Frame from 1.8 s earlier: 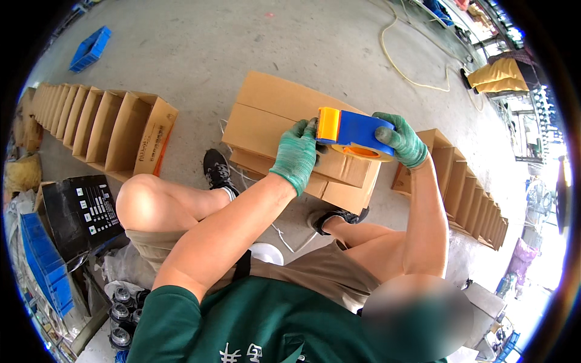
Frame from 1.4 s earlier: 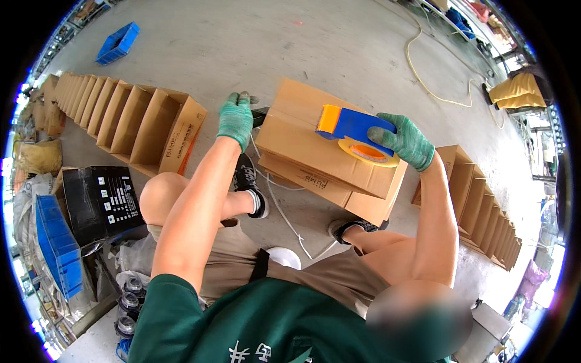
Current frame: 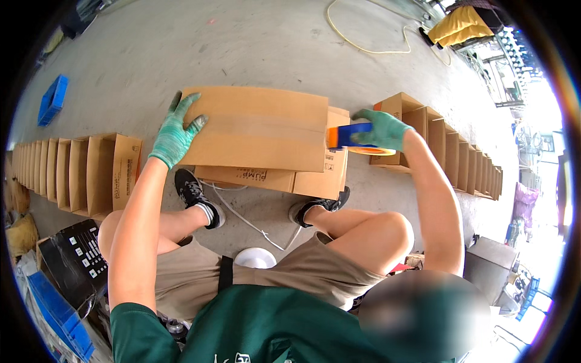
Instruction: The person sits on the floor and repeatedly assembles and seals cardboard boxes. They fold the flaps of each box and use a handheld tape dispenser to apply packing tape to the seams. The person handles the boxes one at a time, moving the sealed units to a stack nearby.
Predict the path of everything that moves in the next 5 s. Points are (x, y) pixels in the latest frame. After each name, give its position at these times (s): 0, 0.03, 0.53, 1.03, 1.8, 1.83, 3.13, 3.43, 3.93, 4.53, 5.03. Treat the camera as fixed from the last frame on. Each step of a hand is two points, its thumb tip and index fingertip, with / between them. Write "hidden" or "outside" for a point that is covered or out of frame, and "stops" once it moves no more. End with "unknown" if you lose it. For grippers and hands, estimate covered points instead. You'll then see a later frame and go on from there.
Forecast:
blue and orange tape dispenser: (356, 138) (353, 138) (339, 151) (333, 141) (325, 150) (325, 150) (325, 150) (325, 150) (325, 150) (327, 142) (328, 144)
brown cardboard box with orange stripe: (254, 128) (256, 127) (253, 128) (258, 130) (276, 100) (276, 102) (375, 121) (388, 130) (415, 135) stops
row of open cardboard boxes: (449, 152) (449, 152) (449, 152) (449, 152) (449, 152) (449, 152) (448, 150) (451, 151) (460, 153) (469, 164) (469, 164)
left hand: (206, 118)/(200, 94) (207, 117)/(202, 93) (332, 147)/(333, 137) (266, 120)/(262, 86) (112, 91)/(143, 82) (114, 91)/(143, 81) (224, 88)/(228, 73) (218, 100)/(216, 89) (218, 119)/(221, 107) (198, 133)/(199, 123) (209, 130)/(207, 125)
right hand: (358, 139)/(358, 124) (352, 140)/(351, 123) (335, 160)/(339, 145) (313, 139)/(313, 138) (395, 107)/(344, 105) (402, 107)/(347, 104) (356, 149)/(354, 141) (375, 157)/(373, 147) (405, 145)/(406, 141) (312, 157)/(309, 146) (312, 157)/(309, 148)

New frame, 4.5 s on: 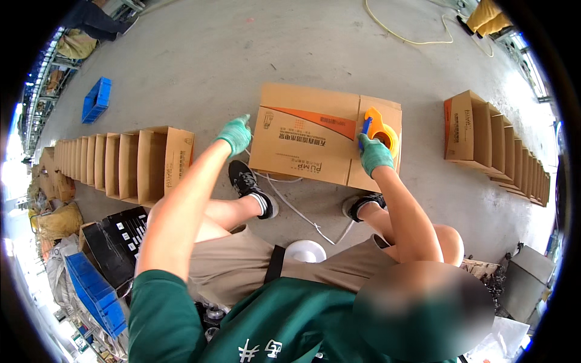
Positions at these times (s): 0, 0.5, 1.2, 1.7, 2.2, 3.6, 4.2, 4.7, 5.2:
blue and orange tape dispenser: (379, 134) (381, 136) (382, 170) (382, 170) (382, 170) (382, 170) (386, 162) (401, 113) (332, 122)
brown cardboard box with orange stripe: (325, 136) (323, 134) (272, 99) (267, 107) (289, 110) (300, 128) (303, 128) (299, 129) (298, 131)
left hand: (248, 127)/(248, 116) (258, 124)/(257, 118) (180, 110)/(179, 94) (189, 122)/(184, 101) (226, 133)/(213, 96) (235, 114)/(228, 94) (234, 118)/(234, 97) (239, 115)/(240, 96) (238, 117)/(239, 97)
right hand: (365, 150)/(362, 138) (365, 149)/(362, 140) (375, 105)/(379, 83) (370, 119)/(364, 98) (351, 123)/(341, 104) (353, 120)/(361, 95) (374, 135)/(376, 123) (411, 109)/(407, 99) (347, 110)/(340, 99)

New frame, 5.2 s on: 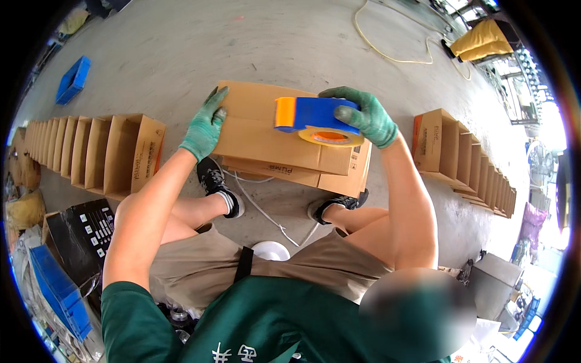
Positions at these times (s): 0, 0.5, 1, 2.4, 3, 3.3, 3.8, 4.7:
blue and orange tape dispenser: (320, 121) (329, 123) (319, 121) (419, 155) (373, 148) (365, 159) (358, 142) (357, 154)
brown cardboard box with orange stripe: (280, 130) (272, 130) (272, 130) (284, 127) (286, 126) (288, 126) (287, 126) (319, 84)
left hand: (223, 109)/(227, 90) (270, 107)/(289, 122) (240, 102)/(239, 106) (236, 106)/(232, 88) (323, 133)/(335, 120) (355, 157)/(355, 149) (299, 120)/(297, 88) (159, 66)/(174, 84)
right hand: (335, 112)/(326, 103) (350, 116)/(341, 118) (335, 119)/(332, 116) (421, 152)/(422, 145) (364, 148)/(361, 135) (358, 171)/(358, 157) (340, 147)/(343, 142) (416, 113)/(387, 108)

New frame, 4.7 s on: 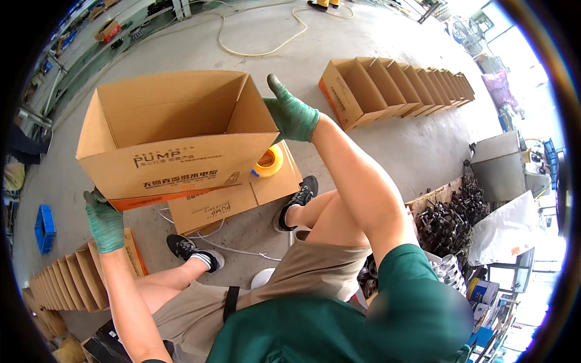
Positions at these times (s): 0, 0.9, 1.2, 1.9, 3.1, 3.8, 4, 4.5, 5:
blue and orange tape dispenser: (268, 161) (268, 161) (251, 156) (257, 152) (264, 177) stops
brown cardboard box with orange stripe: (177, 138) (323, 99) stops
brown cardboard box with orange stripe: (231, 195) (231, 195) (231, 195) (209, 178) (159, 183) (178, 172) (180, 170) (186, 180) (188, 182)
left hand: (85, 196)/(100, 203) (150, 196)/(149, 193) (166, 215)/(159, 207) (170, 202)/(166, 197) (126, 219)/(117, 209) (146, 211)/(133, 187) (142, 198)/(140, 191) (157, 188)/(133, 179) (149, 190)/(135, 179)
right hand: (261, 93)/(245, 108) (319, 127)/(320, 123) (259, 171)/(250, 154) (267, 176)/(258, 170) (225, 134)/(205, 116) (224, 157)/(206, 151) (220, 137)/(213, 137) (229, 139)/(220, 132) (227, 154)/(219, 138)

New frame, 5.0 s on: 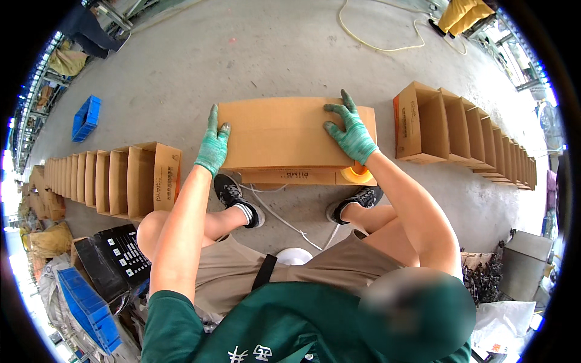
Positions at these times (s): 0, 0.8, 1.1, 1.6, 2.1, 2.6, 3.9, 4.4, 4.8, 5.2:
blue and orange tape dispenser: (358, 172) (367, 151) (367, 112) (317, 118) (324, 119) (318, 121) (383, 122) (378, 135) (366, 148) (371, 142)
brown cardboard box with orange stripe: (283, 134) (286, 133) (281, 135) (281, 134) (274, 135) (274, 135) (286, 136) (292, 133) (291, 136) (297, 136)
left hand: (229, 123)/(217, 105) (231, 123)/(219, 104) (229, 125)/(218, 106) (229, 124)/(219, 106) (276, 113)/(298, 125) (267, 121)/(274, 122) (232, 125)/(231, 110) (244, 126)/(238, 106) (357, 143)/(360, 131) (320, 131)/(323, 100)
right hand: (328, 126)/(327, 107) (354, 144)/(350, 145) (375, 111)/(375, 97) (328, 109)/(325, 102) (333, 111)/(329, 103) (327, 117)/(321, 105) (386, 121)/(380, 108) (372, 139)/(367, 126) (362, 159)/(366, 148) (351, 135)/(353, 133)

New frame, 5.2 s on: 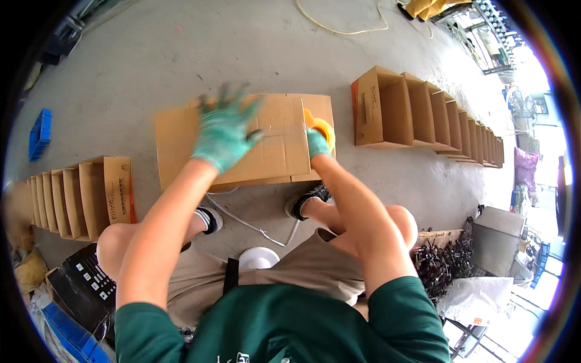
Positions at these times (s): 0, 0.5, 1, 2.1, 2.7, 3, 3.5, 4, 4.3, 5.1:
blue and orange tape dispenser: (320, 130) (309, 132) (309, 132) (309, 132) (309, 132) (309, 132) (302, 130) (300, 132) (306, 133) (309, 161)
brown cardboard box with orange stripe: (382, 107) (382, 107) (382, 107) (350, 100) (381, 103) (394, 99) (398, 108) stops
brown cardboard box with orange stripe: (234, 141) (229, 141) (223, 109) hidden hidden hidden hidden hidden hidden hidden
brown cardboard box with orange stripe: (290, 178) (290, 178) (290, 178) (290, 178) (290, 178) (290, 178) (290, 178) (240, 143) (243, 139) (152, 171)
row of open cardboard boxes: (467, 131) (467, 131) (467, 131) (449, 112) (461, 121) (460, 109) (468, 128) stops
left hand: (260, 130)/(261, 96) (174, 137)/(156, 129) (99, 132)/(119, 112) (170, 114)/(171, 81) (187, 134)/(179, 114) (167, 160)/(169, 135) (179, 156)/(180, 145) (184, 155)/(182, 151) (191, 148)/(189, 140) (110, 147)/(107, 133)
right hand: (298, 125)/(300, 122) (283, 132)/(285, 120) (357, 106)/(315, 105) (338, 123)/(334, 104) (378, 127)/(380, 121) (389, 116)/(392, 114) (289, 156)/(287, 135) (293, 149)/(285, 138) (295, 150)/(289, 140) (276, 102)/(273, 70)

